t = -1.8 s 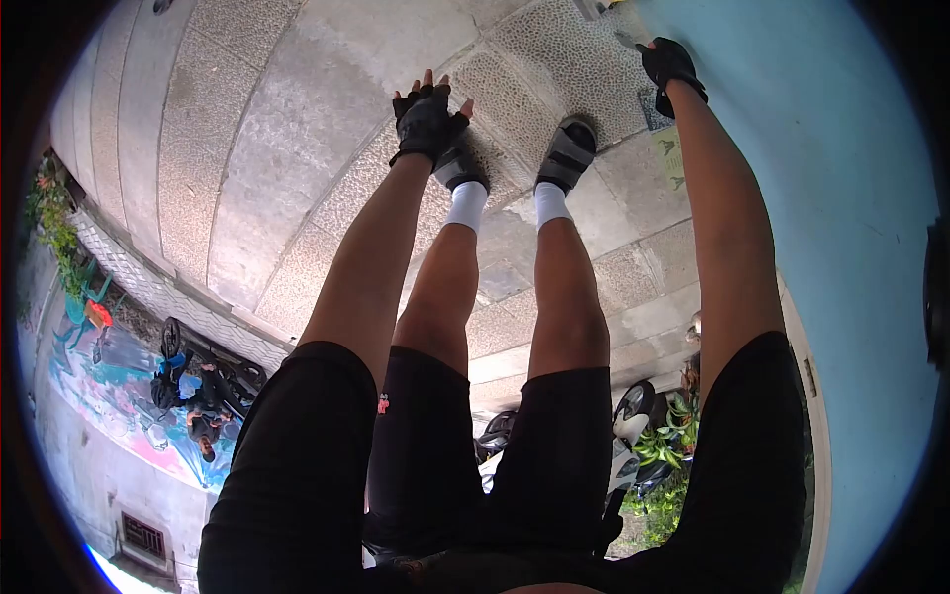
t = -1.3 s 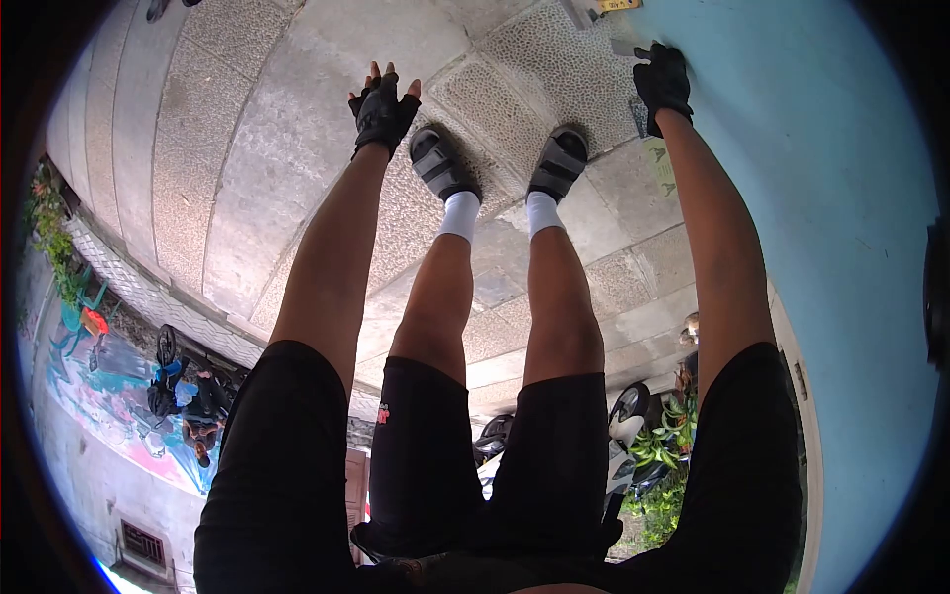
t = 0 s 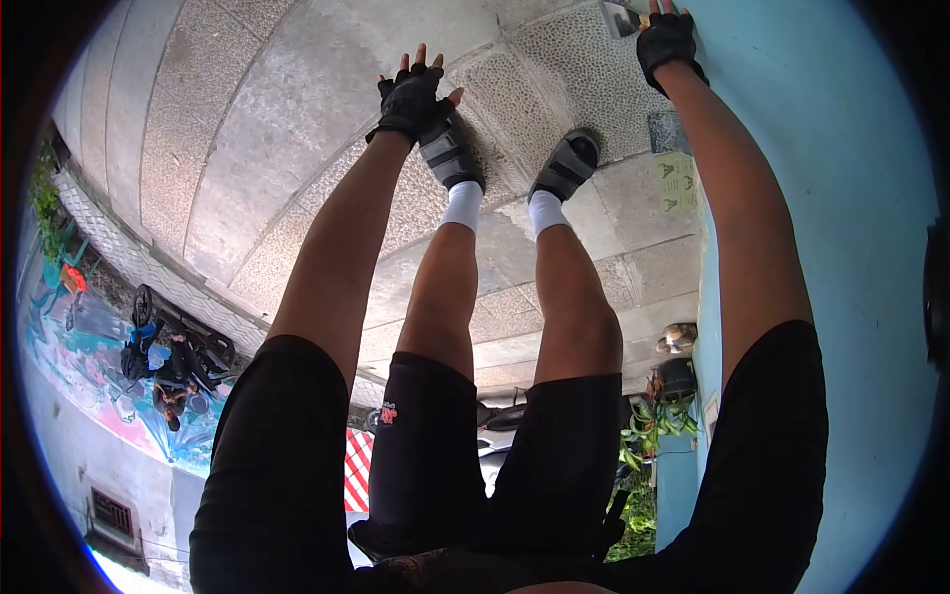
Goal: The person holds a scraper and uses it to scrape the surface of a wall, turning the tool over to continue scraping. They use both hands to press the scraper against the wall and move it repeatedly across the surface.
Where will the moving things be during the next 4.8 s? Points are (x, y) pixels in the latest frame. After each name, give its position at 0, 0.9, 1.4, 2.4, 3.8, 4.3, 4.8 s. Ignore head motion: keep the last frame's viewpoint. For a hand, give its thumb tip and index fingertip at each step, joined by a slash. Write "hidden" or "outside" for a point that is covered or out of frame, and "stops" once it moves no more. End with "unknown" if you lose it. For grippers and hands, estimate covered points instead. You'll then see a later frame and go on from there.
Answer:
wide metal scraper with yellow wooden handle: (632, 19) (657, 41) hidden hidden hidden hidden hidden
left hand: (458, 95)/(439, 57) (496, 90)/(415, 38) unknown
right hand: (690, 71)/(652, 19) (642, 207)/(702, 117) unknown

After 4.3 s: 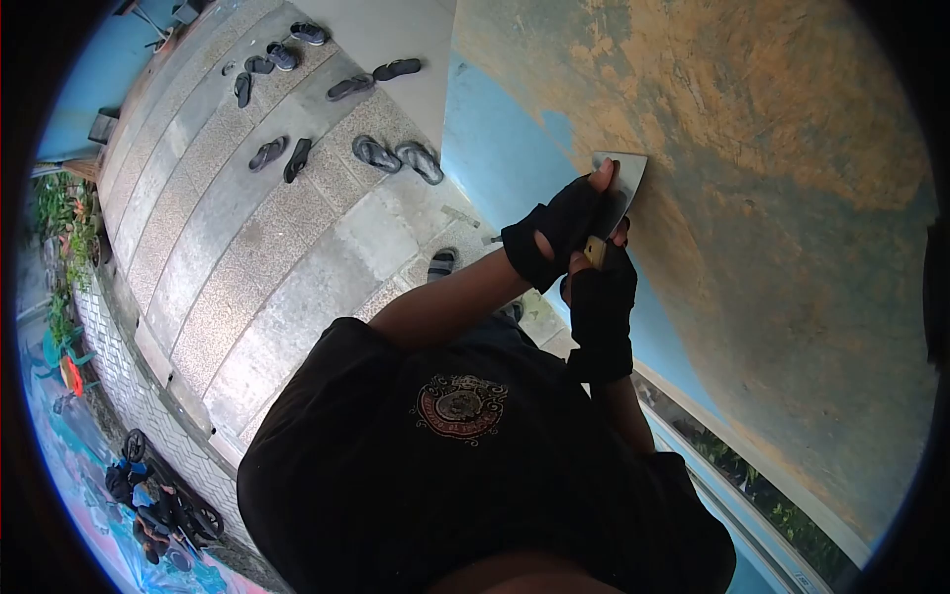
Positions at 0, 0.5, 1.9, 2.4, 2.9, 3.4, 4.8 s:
wide metal scraper with yellow wooden handle: (613, 205) (613, 199) (606, 209) (607, 205) (598, 200) (590, 194) (598, 196)
left hand: (603, 160)/(607, 210) (600, 151)/(609, 205) (596, 171)/(601, 219) (591, 155)/(597, 205) (591, 160)/(599, 199) (581, 160)/(591, 190) (583, 161)/(595, 199)
right hand: (573, 252)/(578, 242) (575, 245)/(578, 236) (571, 254)/(572, 255) (570, 248)/(576, 238) (564, 243)/(564, 246) (558, 237)/(559, 239) (571, 243)/(570, 247)

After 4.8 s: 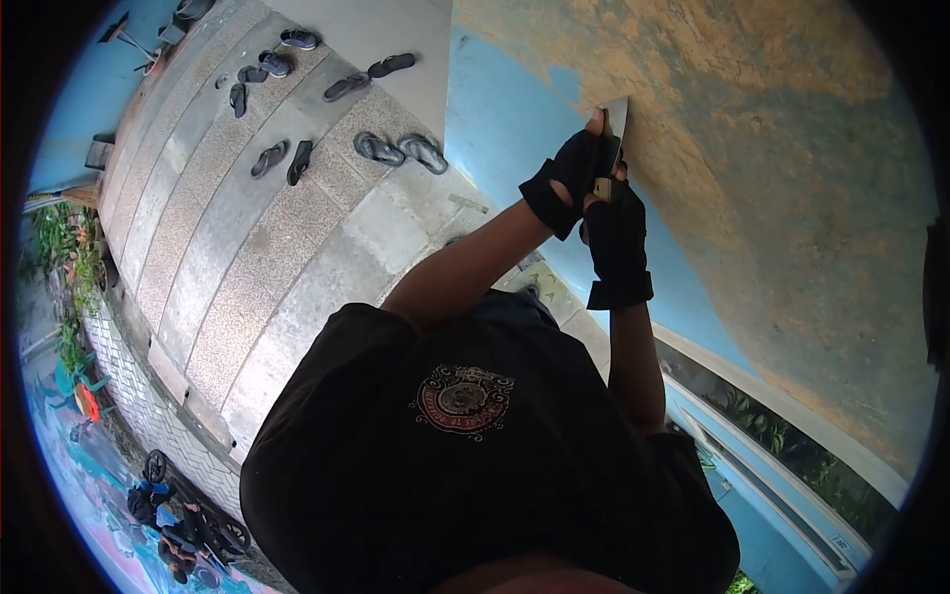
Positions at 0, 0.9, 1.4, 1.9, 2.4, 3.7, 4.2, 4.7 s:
wide metal scraper with yellow wooden handle: (612, 144) (612, 139) (602, 139) (599, 134) (548, 162) (564, 315) (564, 328) (498, 229)
left hand: (594, 111)/(609, 147) (591, 103)/(611, 132) (584, 104)/(602, 135) (581, 102)/(600, 134) (528, 128)/(556, 153) (501, 303)/(486, 300) (485, 301)/(468, 299) (411, 200)/(390, 196)
right hand: (590, 193)/(590, 198) (590, 193)/(590, 185) (583, 189)/(585, 191) (584, 190)/(583, 192) (546, 202)/(546, 183) (542, 353)/(556, 322) (537, 360)/(556, 334) (467, 270)/(494, 240)

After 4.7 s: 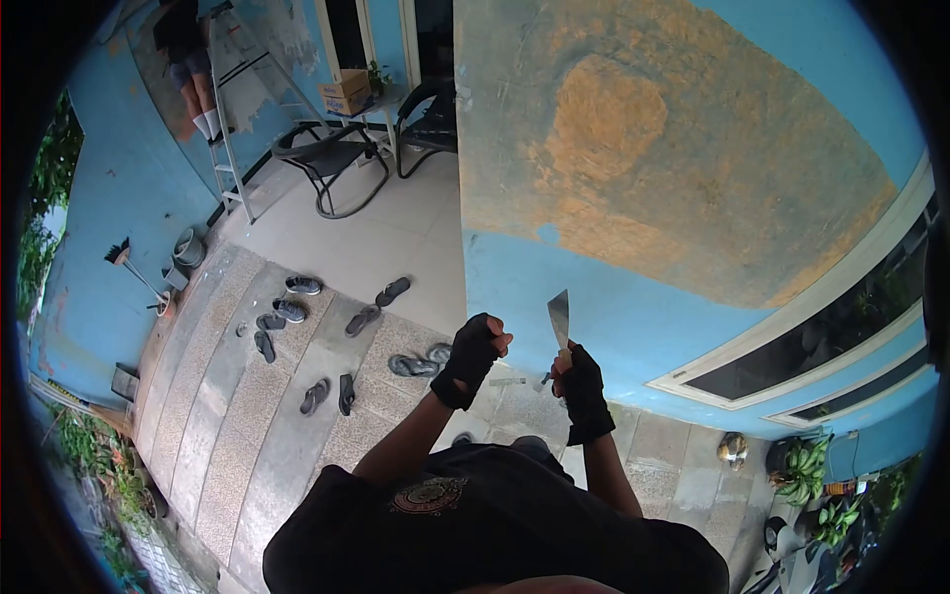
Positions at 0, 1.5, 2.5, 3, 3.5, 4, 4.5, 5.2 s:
wide metal scraper with yellow wooden handle: (561, 327) (587, 260) (588, 256) (577, 254) (559, 251) (553, 247) (592, 270) (616, 248)
left hand: (507, 331)/(494, 332) (570, 253)/(588, 264) (573, 248)/(589, 262) (560, 246)/(580, 260) (546, 242)/(564, 255) (538, 239)/(559, 254) (569, 261)/(585, 265) (628, 272)/(609, 251)
right hand: (557, 358)/(561, 338) (594, 279)/(593, 287) (596, 281)/(594, 290) (584, 280)/(582, 287) (569, 272)/(570, 282) (562, 269)/(559, 275) (601, 291)/(600, 296) (630, 270)/(609, 261)

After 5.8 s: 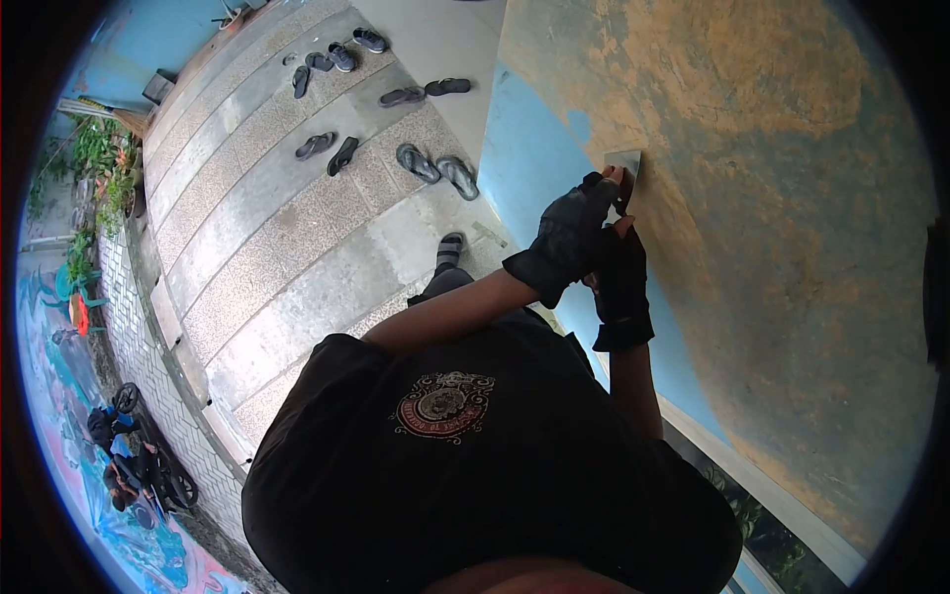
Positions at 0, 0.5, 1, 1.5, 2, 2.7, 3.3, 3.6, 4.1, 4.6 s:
wide metal scraper with yellow wooden handle: (620, 183) (611, 177) (611, 178) (614, 165) (598, 153) (609, 186) (608, 188) (597, 175) stops
left hand: (623, 223)/(621, 174) (608, 211)/(611, 178) (613, 226)/(601, 172) (611, 200)/(613, 177) (600, 188)/(595, 174) (576, 169)/(601, 190) (595, 158)/(615, 194) (586, 149)/(600, 181) (583, 149)/(596, 182) (586, 154)/(591, 188)
right hand: (621, 215)/(596, 216) (602, 209)/(577, 209) (590, 218)/(589, 202) (607, 203)/(582, 203) (579, 199)/(591, 171) (585, 227)/(585, 214) (581, 226)/(586, 229) (572, 218)/(572, 224) (566, 222)/(570, 213) (561, 221)/(563, 221)

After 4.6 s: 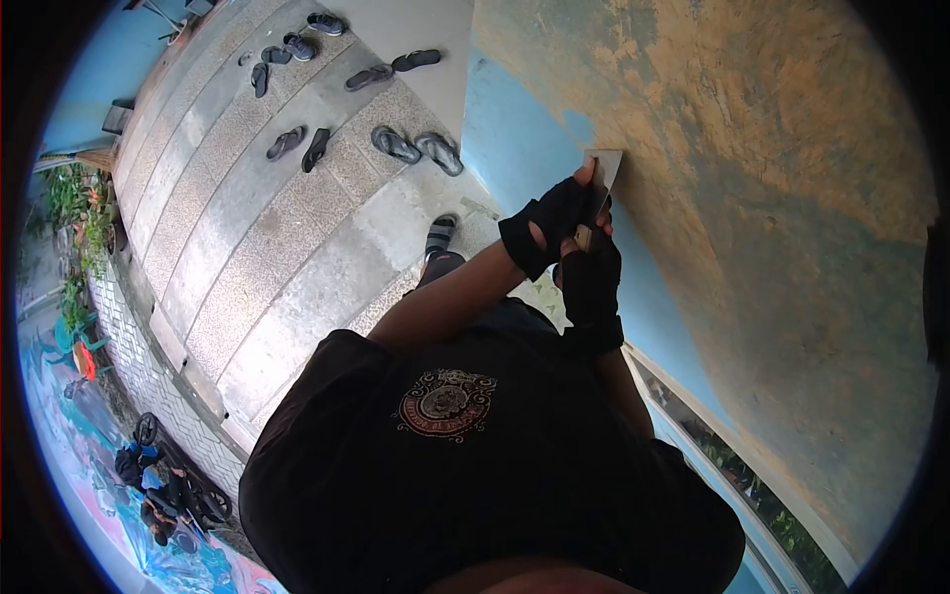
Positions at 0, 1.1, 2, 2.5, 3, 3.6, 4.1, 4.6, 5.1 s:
wide metal scraper with yellow wooden handle: (597, 192) (585, 177) (582, 176) (572, 165) (572, 161) (577, 169) (588, 174) (543, 197) (599, 229)
left hand: (588, 162)/(595, 200) (579, 145)/(584, 189) (575, 143)/(580, 180) (563, 135)/(570, 177) (557, 124)/(572, 176) (572, 143)/(579, 187) (568, 134)/(589, 179) (524, 162)/(561, 188) (532, 214)/(547, 216)
right hand: (563, 240)/(566, 237) (556, 224)/(556, 222) (551, 224)/(552, 223) (545, 213)/(546, 211) (541, 205)/(549, 192) (553, 214)/(553, 214) (554, 220)/(561, 205) (535, 239)/(547, 212) (575, 277)/(585, 235)

